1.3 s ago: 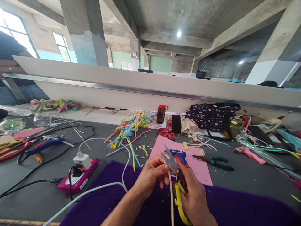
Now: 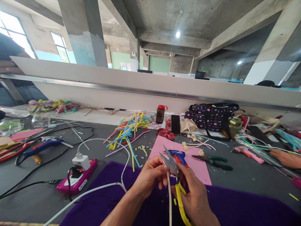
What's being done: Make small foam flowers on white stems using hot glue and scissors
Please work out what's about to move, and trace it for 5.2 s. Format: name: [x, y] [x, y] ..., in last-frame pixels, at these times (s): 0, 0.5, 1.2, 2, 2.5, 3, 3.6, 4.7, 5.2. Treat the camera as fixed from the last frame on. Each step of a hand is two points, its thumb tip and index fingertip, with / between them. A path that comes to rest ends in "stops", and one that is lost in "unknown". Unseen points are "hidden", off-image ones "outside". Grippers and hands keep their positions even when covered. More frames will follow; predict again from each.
white stem with small lilac foam flower: [169, 186] [169, 186] [169, 187] [169, 187] [169, 188] [168, 187] [167, 200] [166, 203] [166, 203]
scissors with red and yellow handles: [178, 180] [178, 180] [181, 181] [181, 181] [181, 182] [188, 180] [222, 195] [211, 190] [211, 190]
left hand: [169, 167]/[168, 167] [169, 167]/[167, 168] [168, 168]/[167, 169] [169, 168]/[167, 169] [169, 167]/[167, 169] [167, 165]/[166, 167] [170, 174]/[172, 175] [181, 186]/[181, 194] [181, 186]/[181, 193]
right hand: [174, 185]/[177, 165] [175, 185]/[177, 166] [176, 187]/[178, 167] [177, 188]/[179, 169] [178, 188]/[178, 169] [184, 187]/[185, 168] [231, 203]/[222, 184] [181, 193]/[175, 180] [181, 190]/[175, 180]

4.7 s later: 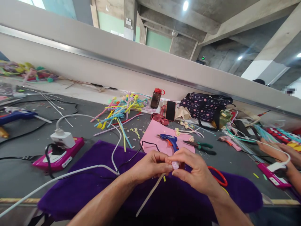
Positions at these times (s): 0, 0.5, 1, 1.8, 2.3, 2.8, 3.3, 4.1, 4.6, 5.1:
white stem with small lilac foam flower: [158, 182] [158, 182] [161, 172] [164, 176] [164, 175] [162, 178] [156, 181] [161, 169] [167, 180] [160, 179]
left hand: [175, 167]/[172, 174] [174, 167]/[173, 173] [168, 152]/[168, 156] [165, 147]/[162, 154] [162, 142]/[164, 145] [169, 151]/[167, 158] [171, 155]/[169, 162] [164, 145]/[163, 151] [166, 149]/[165, 155] [167, 149]/[168, 156]
right hand: [174, 173]/[169, 161] [174, 171]/[169, 162] [169, 163]/[169, 161] [162, 155]/[162, 160] [160, 160]/[162, 167] [169, 151]/[167, 146] [168, 153]/[165, 149] [165, 155]/[164, 155] [162, 168]/[164, 177] [174, 159]/[173, 160]

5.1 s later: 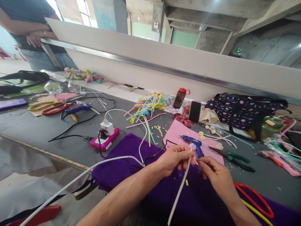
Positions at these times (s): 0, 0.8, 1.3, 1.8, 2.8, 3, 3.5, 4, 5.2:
white stem with small lilac foam flower: [184, 179] [187, 173] [190, 175] [185, 167] [192, 168] [188, 168] [192, 169] [193, 170] [187, 160]
left hand: [194, 151]/[194, 158] [194, 154]/[193, 162] [198, 169]/[195, 173] [193, 152]/[191, 156] [195, 140]/[194, 144] [194, 141]/[193, 146] [193, 142]/[192, 147] [195, 146]/[193, 150] [193, 148]/[196, 151]
right hand: [199, 163]/[198, 163] [192, 161]/[190, 161] [186, 154]/[182, 155] [184, 161]/[181, 164] [196, 153]/[191, 155] [201, 150]/[196, 149] [194, 152]/[191, 156] [193, 157]/[194, 164] [158, 135]/[157, 137]

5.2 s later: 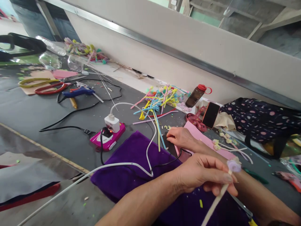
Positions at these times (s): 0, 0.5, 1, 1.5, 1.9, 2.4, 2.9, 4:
white stem with small lilac foam flower: [221, 193] [217, 192] [210, 193] [211, 190] [211, 189] [210, 192] stops
left hand: [234, 180]/[235, 183] [229, 170]/[226, 174] [218, 158]/[217, 165] [215, 157]/[212, 164] [217, 158]/[213, 165] [220, 162]/[213, 164] [221, 165]/[213, 166] [220, 161]/[214, 165]
right hand: [169, 138]/[168, 140] [197, 137]/[194, 137] [219, 163]/[216, 160] [221, 162]/[220, 159] [221, 162]/[219, 158] [219, 162]/[217, 163] [223, 165]/[220, 168] [225, 158]/[218, 162]

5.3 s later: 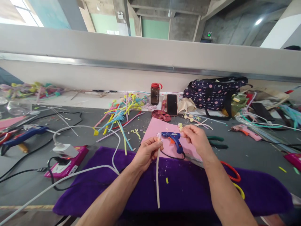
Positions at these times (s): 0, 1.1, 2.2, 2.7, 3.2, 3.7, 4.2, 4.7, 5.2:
blue hot glue gun with orange trigger: [174, 137] [185, 126] [179, 141] [178, 141] [175, 141] [174, 142] stops
left hand: [162, 142]/[160, 147] [155, 140]/[156, 145] [153, 139]/[153, 141] stops
right hand: [183, 129]/[182, 136] [179, 138]/[179, 136] [180, 158]/[175, 152] [179, 158]/[176, 153] [177, 157]/[174, 153] [177, 157]/[174, 155] [176, 157]/[174, 154] stops

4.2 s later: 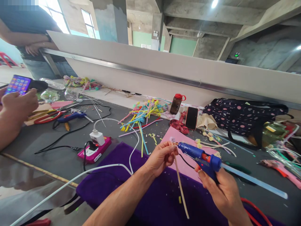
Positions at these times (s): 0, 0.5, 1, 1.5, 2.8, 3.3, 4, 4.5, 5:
white stem with small lilac foam flower: [178, 175] [178, 175] [178, 176] [178, 176] [175, 180] [174, 185] [174, 187] [165, 185] [161, 187]
blue hot glue gun with orange trigger: [200, 157] [199, 156] [198, 156] [199, 157] [190, 147] [187, 148] stops
left hand: [177, 146]/[175, 149] [177, 147]/[175, 150] [177, 147]/[175, 150] [177, 148]/[175, 150] [179, 150]/[177, 155] [185, 159]/[182, 164] [186, 162]/[184, 166] [189, 167]/[189, 174] [190, 171]/[191, 179]
right hand: [201, 174]/[197, 170] [201, 173]/[196, 168] [200, 173]/[196, 168] [201, 174]/[197, 170] [189, 152]/[187, 153] [195, 158]/[193, 156] [190, 163]/[189, 165] [201, 161]/[200, 166] [196, 166]/[195, 171]

